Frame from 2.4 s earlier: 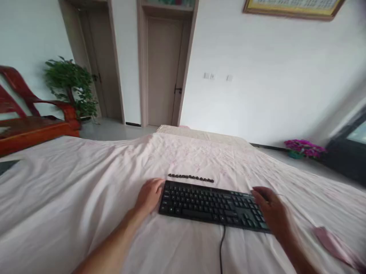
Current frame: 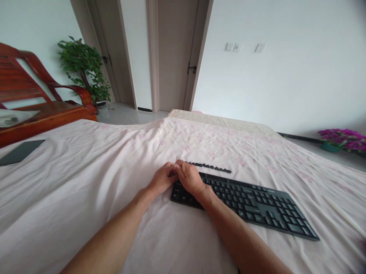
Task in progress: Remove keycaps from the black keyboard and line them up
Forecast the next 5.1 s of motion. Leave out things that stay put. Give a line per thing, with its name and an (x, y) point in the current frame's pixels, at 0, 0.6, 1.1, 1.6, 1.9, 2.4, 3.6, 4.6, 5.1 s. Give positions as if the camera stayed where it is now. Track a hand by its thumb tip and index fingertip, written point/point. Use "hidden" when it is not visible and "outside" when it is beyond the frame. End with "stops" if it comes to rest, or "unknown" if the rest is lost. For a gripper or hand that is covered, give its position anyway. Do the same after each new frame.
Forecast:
wire keycap puller: (184, 169) (184, 171) (184, 166) (183, 168) (174, 183) (171, 188) stops
pair of black keycaps: (184, 162) (184, 162) (184, 162) (184, 162) (184, 162) (184, 162) hidden (183, 162) (188, 148)
black keycap: hidden (176, 172) (175, 169) (174, 169) (168, 164) (167, 163) (172, 167) (172, 163) (172, 164)
left hand: (179, 176)/(178, 175) (180, 174)/(180, 172) (178, 174)/(179, 165) (177, 172)/(177, 163) (170, 166)/(168, 157) (170, 165)/(167, 156) (176, 171)/(176, 158) (172, 166)/(174, 161) (172, 166)/(174, 161)
right hand: (174, 165)/(173, 172) (184, 163)/(178, 171) (187, 160)/(179, 164) (183, 165)/(175, 166) (172, 182)/(165, 180) (176, 176)/(166, 174) (178, 169)/(176, 169) (182, 163)/(182, 161) (189, 147)/(188, 148)

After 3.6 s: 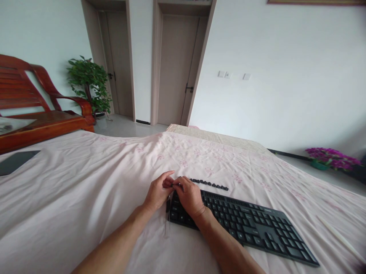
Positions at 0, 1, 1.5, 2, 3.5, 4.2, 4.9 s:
pair of black keycaps: hidden (180, 178) (186, 163) stops
pair of black keycaps: (189, 180) (189, 180) (189, 180) (189, 180) (191, 165) stops
pair of black keycaps: (196, 181) (196, 181) (196, 181) (196, 181) (196, 181) (196, 181) (200, 167)
left hand: (174, 188)/(174, 173) (170, 182)/(172, 177) stops
right hand: (176, 185)/(174, 185) (180, 179)/(180, 177) (187, 162)/(185, 163) (185, 164)/(183, 162) (192, 167)/(191, 165) (196, 181)/(197, 177) (200, 167)/(200, 167)

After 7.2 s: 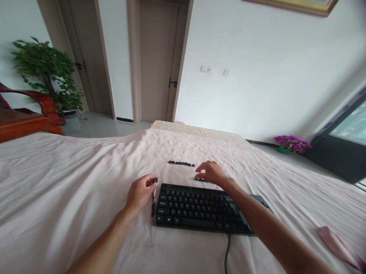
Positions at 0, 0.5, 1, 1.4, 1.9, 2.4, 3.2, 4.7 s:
pair of black keycaps: (198, 180) (197, 178) (197, 165) stops
pair of black keycaps: hidden hidden (207, 180) (207, 180) (206, 181) (205, 170) (203, 167) (203, 167)
right hand: (196, 176)/(197, 172) (197, 178)/(196, 177) (199, 166)/(198, 165) (199, 166)/(198, 163) (207, 183)/(205, 178) (205, 172)/(204, 170) (211, 171)/(211, 170) (158, 179)/(158, 179)

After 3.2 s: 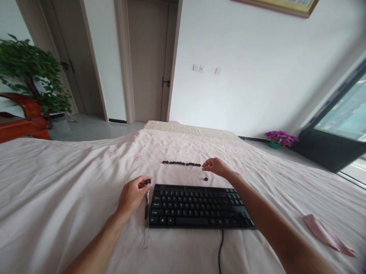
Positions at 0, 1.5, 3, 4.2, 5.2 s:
wire keycap puller: (146, 212) (146, 212) (146, 212) (170, 180) (168, 180)
black keycap: (148, 181) (150, 180) (161, 166) stops
left hand: (150, 184)/(151, 179) (152, 183)/(153, 173) (153, 185)/(156, 184) (154, 182)/(160, 183) (161, 194)/(167, 190)
right hand: (204, 169)/(204, 167) (151, 180)/(151, 180) (170, 164)/(168, 163) (171, 175)/(169, 178) (163, 183)/(161, 188)

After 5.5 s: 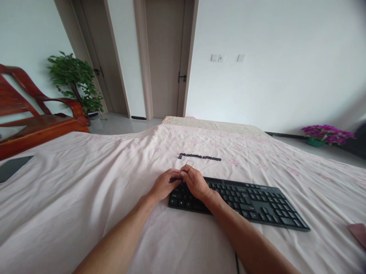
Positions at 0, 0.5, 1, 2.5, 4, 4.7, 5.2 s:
wire keycap puller: (186, 170) (185, 174) (185, 175) (182, 184) stops
black keycap: hidden hidden (176, 178) (174, 172) (183, 156) stops
left hand: (181, 180)/(185, 179) (180, 180)/(184, 176) (180, 177)/(181, 174) (175, 174)/(175, 170) (169, 169)/(172, 167) stops
right hand: (182, 171)/(179, 175) (184, 172)/(181, 176) (186, 174)/(181, 178) (187, 170)/(180, 168) (185, 155)/(184, 155) (181, 154)/(180, 155) (181, 152)/(181, 153)

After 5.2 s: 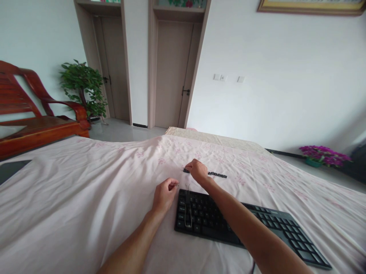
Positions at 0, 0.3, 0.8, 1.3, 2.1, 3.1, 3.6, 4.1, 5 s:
wire keycap puller: (188, 202) (188, 202) (188, 204) (204, 191) (197, 192) (202, 196) (190, 208) stops
black keycap: hidden hidden hidden hidden hidden (189, 194) (184, 188) (190, 194) (193, 171)
left hand: (176, 186)/(179, 183) (177, 186)/(179, 184) (178, 187)/(179, 185) (184, 193)/(187, 191) (191, 202)/(196, 198) (188, 195)/(190, 192) (184, 191)/(185, 183) (189, 196)/(190, 184) (181, 189)/(186, 186)
right hand: (187, 166)/(187, 168) (190, 176)/(185, 175) (192, 206)/(191, 207) (206, 188)/(202, 191) (198, 193)/(195, 196) (205, 194)/(198, 193) (195, 211)/(188, 208) (194, 195)/(191, 194) (196, 170)/(194, 170)

